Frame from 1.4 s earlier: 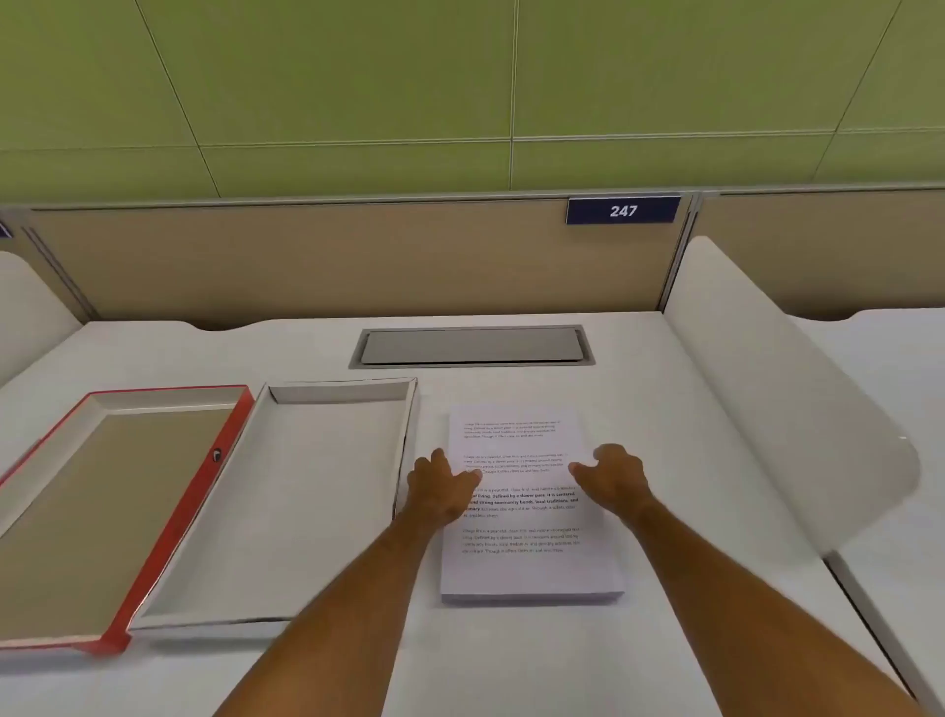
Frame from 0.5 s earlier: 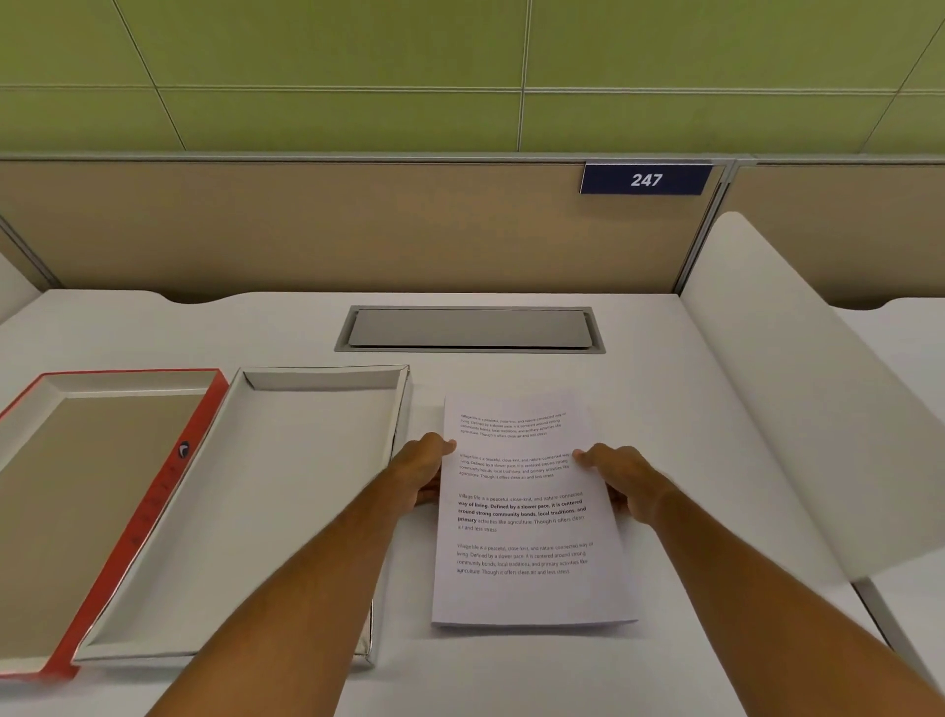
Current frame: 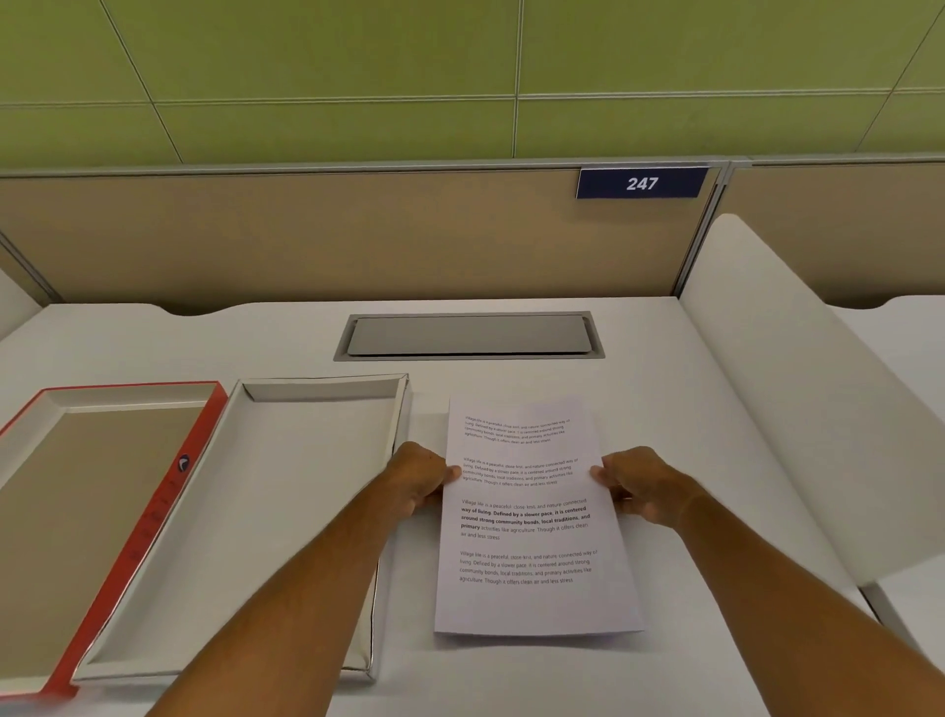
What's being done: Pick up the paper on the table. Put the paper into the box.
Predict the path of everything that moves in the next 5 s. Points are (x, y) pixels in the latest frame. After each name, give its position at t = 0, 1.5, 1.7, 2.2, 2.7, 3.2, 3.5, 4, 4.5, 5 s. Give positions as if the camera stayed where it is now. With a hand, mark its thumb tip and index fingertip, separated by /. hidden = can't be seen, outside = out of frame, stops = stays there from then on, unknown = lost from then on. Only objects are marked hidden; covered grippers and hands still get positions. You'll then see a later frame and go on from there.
stack of printed white paper: (532, 512) (540, 417) (539, 416) (540, 422) (490, 405) (326, 445) (286, 480) (295, 508) stops
left hand: (458, 477)/(451, 478) (454, 395)/(443, 380) (456, 405)/(446, 389) (449, 416)/(442, 401) (370, 386)/(366, 370) (216, 417)/(216, 413) (195, 448)/(193, 445) (223, 469)/(207, 461) (221, 471)/(222, 465) (216, 405)/(236, 445)
right hand: (591, 476)/(589, 476) (623, 407)/(627, 389) (624, 417)/(624, 397) (624, 414)/(625, 401) (581, 363)/(574, 356) (408, 397)/(408, 401) (354, 436)/(356, 439) (351, 451)/(359, 453) (353, 459)/(364, 455) (330, 407)/(365, 437)

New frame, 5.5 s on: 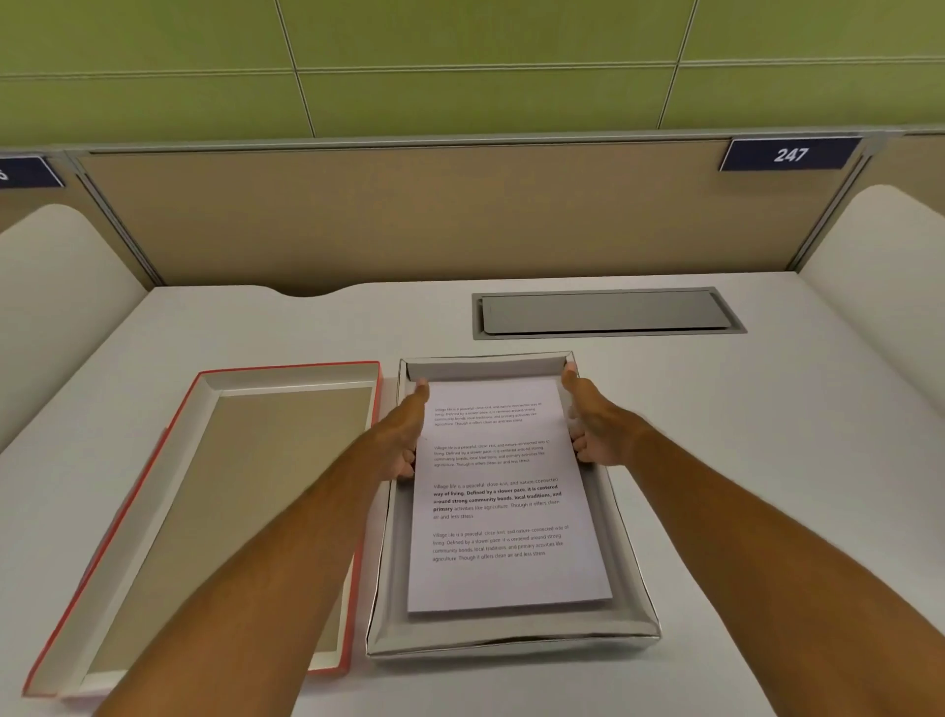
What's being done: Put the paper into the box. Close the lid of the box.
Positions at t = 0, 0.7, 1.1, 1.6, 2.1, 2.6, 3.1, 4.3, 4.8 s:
left hand: (432, 385)/(427, 428) (451, 606)/(424, 493) (477, 609)/(426, 499) (405, 405)/(438, 454) (398, 380)/(425, 437) (393, 380)/(416, 449) (429, 390)/(422, 412) (333, 506)/(278, 424) (364, 512)/(345, 494)
right hand: (564, 369)/(541, 413) (575, 607)/(548, 489) (565, 601)/(556, 479) (531, 447)/(530, 462) (517, 372)/(518, 391) (498, 337)/(509, 388) (517, 358)/(526, 366) (342, 524)/(404, 404) (331, 520)/(404, 420)

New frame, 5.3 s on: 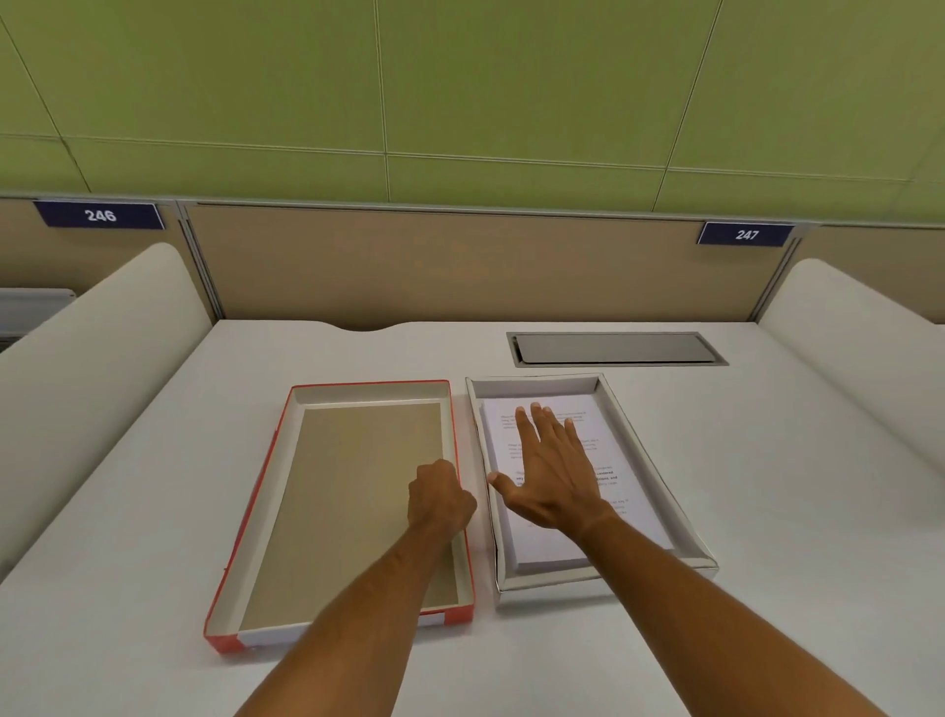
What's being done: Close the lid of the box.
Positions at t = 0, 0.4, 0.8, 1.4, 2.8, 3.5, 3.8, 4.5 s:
red-orange box lid: (354, 503) (372, 447) (397, 392) (470, 410) (570, 453) (565, 466) (568, 471) (562, 479)
left hand: (461, 498)/(458, 499) (408, 379)/(403, 387) (299, 302)/(335, 318) (366, 388)/(368, 404) (500, 447)/(487, 460) (495, 461)/(479, 477) (497, 467)/(482, 478) (478, 456)/(474, 459)
right hand: (490, 468)/(519, 405) (482, 439)/(508, 398) (472, 444)/(454, 458) (566, 410)/(551, 422) (668, 441)/(660, 450) (655, 451)/(651, 463) (652, 457)/(653, 469) (649, 450)/(648, 455)

